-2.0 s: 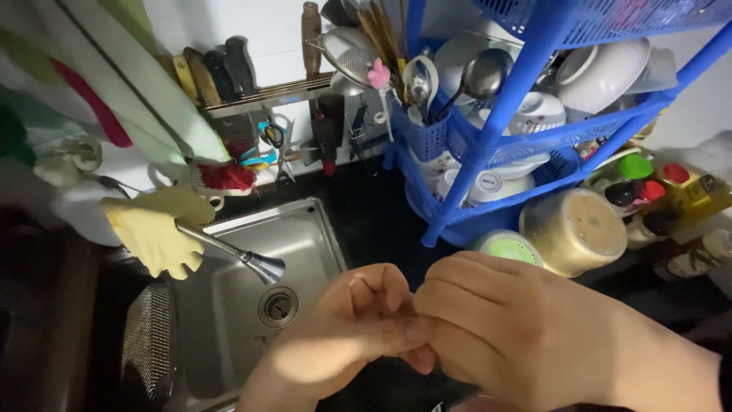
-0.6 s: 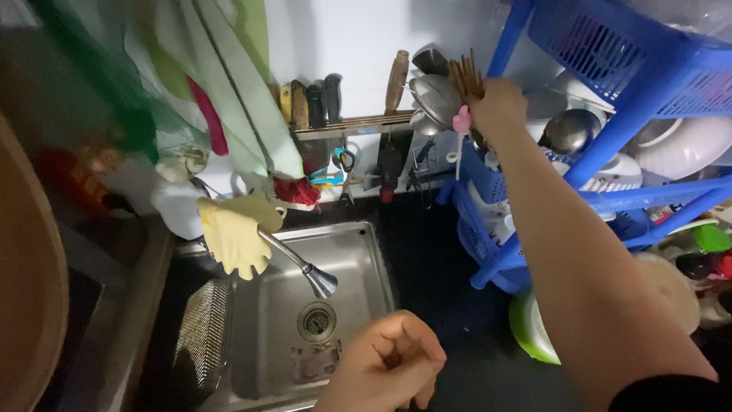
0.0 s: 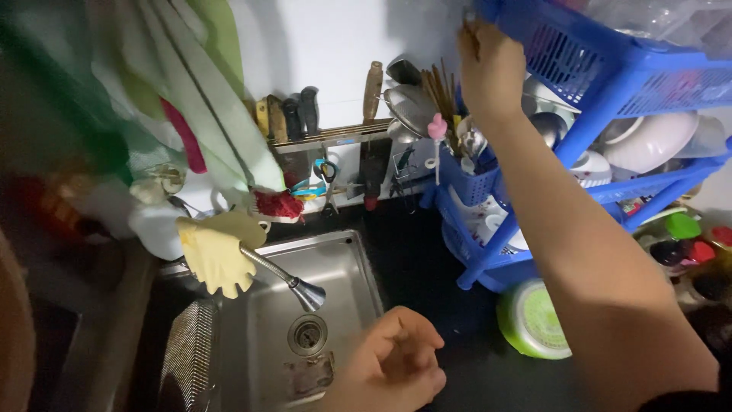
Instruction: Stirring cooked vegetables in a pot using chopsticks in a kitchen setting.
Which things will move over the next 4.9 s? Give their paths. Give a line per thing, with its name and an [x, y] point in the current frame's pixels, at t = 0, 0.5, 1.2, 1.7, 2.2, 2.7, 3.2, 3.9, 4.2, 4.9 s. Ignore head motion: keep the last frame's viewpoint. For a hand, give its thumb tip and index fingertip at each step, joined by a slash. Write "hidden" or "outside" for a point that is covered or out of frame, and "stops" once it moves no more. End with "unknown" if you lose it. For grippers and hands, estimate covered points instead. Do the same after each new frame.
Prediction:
pair of wooden chopsticks: [474, 41] [606, 356] outside outside outside outside outside outside outside hidden
left hand: [440, 376]/[431, 347] [532, 402]/[529, 385] outside outside outside outside outside outside outside outside
right hand: [464, 33]/[470, 41] [610, 381]/[607, 369] outside outside outside outside outside outside outside outside

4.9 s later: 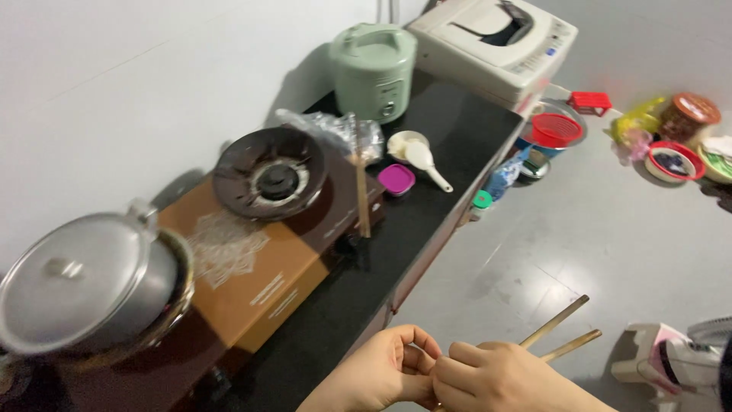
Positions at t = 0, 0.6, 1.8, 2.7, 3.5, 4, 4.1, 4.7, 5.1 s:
pair of wooden chopsticks: [520, 355] outside outside outside [554, 190] [545, 190] [546, 190] [538, 191] [564, 185]
gray printed pot holder with teal trim: hidden hidden [546, 155] [546, 155] [546, 155] [540, 155] [539, 156] [540, 157] [556, 140]
left hand: [440, 390]/[438, 356] [640, 316]/[633, 299] outside [710, 63]/[703, 51] [582, 154]/[582, 154] [565, 173]/[564, 173] [565, 175]/[564, 174] [562, 175]/[562, 174] [551, 178]/[550, 177]
right hand: [447, 409]/[454, 388] [668, 340]/[674, 328] outside [699, 88]/[701, 85] [542, 190]/[536, 187] [532, 188]/[524, 185] [532, 187]/[526, 184] [535, 191]/[527, 188] [553, 174]/[544, 173]

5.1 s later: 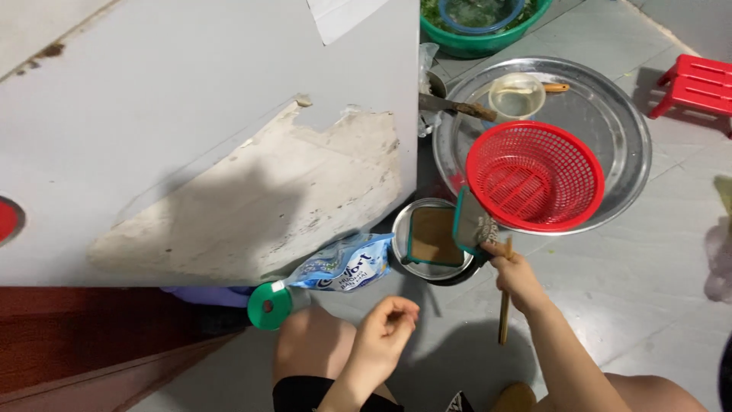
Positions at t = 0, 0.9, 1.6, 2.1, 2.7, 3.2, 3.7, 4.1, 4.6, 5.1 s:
pair of wooden chopsticks: [506, 292] [496, 264] [489, 256] [481, 283] hidden hidden hidden hidden hidden hidden
gray printed pot holder with teal trim: [474, 224] [359, 300] [363, 304] [315, 344] hidden hidden hidden hidden hidden hidden
tan pot holder with teal trim: [435, 236] [460, 244] [445, 238] [427, 281] [249, 391] outside outside outside outside outside
left hand: [412, 319]/[415, 313] [375, 313]/[376, 302] [379, 316]/[380, 304] [371, 328]/[376, 309] unknown
right hand: [494, 261]/[484, 247] [452, 259]/[446, 246] [447, 244]/[444, 240] [439, 284]/[436, 260] unknown

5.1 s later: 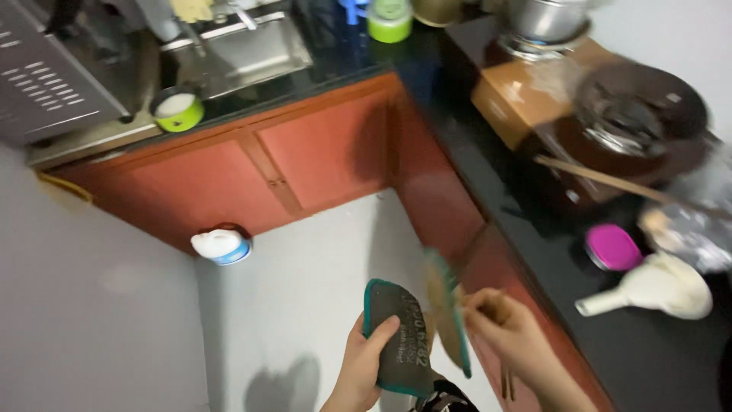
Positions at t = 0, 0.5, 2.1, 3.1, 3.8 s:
pair of wooden chopsticks: [504, 355] [434, 172] [428, 136] [460, 144] [482, 142]
gray printed pot holder with teal trim: [398, 338] [338, 177] outside [554, 7] outside
tan pot holder with teal trim: [447, 311] [429, 195] [387, 52] stops
aluminum pot lid: hidden [585, 22] [585, 22] [550, 36] [580, 3]
left hand: [392, 313]/[392, 310] [326, 170]/[328, 165] outside [545, 0]/outside outside
right hand: [470, 322]/[467, 320] [414, 150]/[415, 157] [407, 146]/[407, 147] [428, 146]/[442, 153] [451, 143]/[467, 145]

